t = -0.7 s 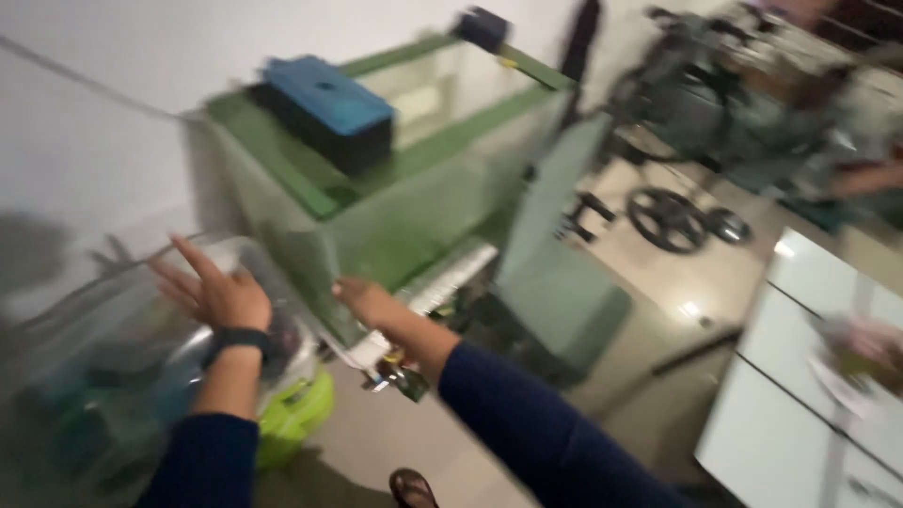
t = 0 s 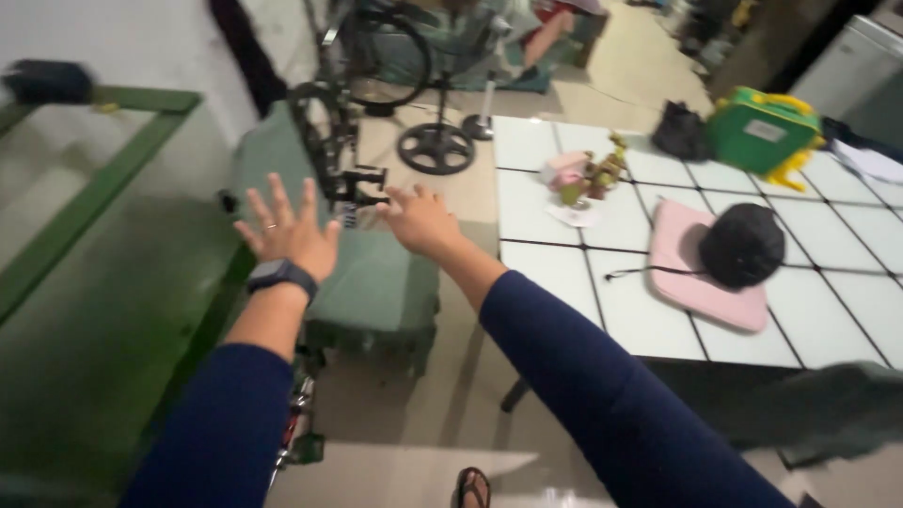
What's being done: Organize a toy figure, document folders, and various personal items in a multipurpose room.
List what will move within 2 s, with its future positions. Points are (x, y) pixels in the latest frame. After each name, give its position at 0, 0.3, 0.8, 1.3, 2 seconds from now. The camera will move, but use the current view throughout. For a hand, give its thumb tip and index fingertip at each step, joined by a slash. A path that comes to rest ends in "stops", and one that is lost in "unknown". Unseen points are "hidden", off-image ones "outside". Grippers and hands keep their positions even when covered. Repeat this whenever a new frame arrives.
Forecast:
green ninja turtle toy figure: (598, 172) (598, 172) (598, 172) (636, 203) (650, 236)
left hand: (332, 226)/(303, 178) (491, 185)/(478, 149) (585, 171)/(573, 146) (595, 211)/(581, 193) (608, 249)/(620, 233)
right hand: (376, 209)/(386, 187) (521, 168)/(525, 153) (633, 167)/(638, 165) (639, 212)/(673, 209) (657, 245)/(657, 247)

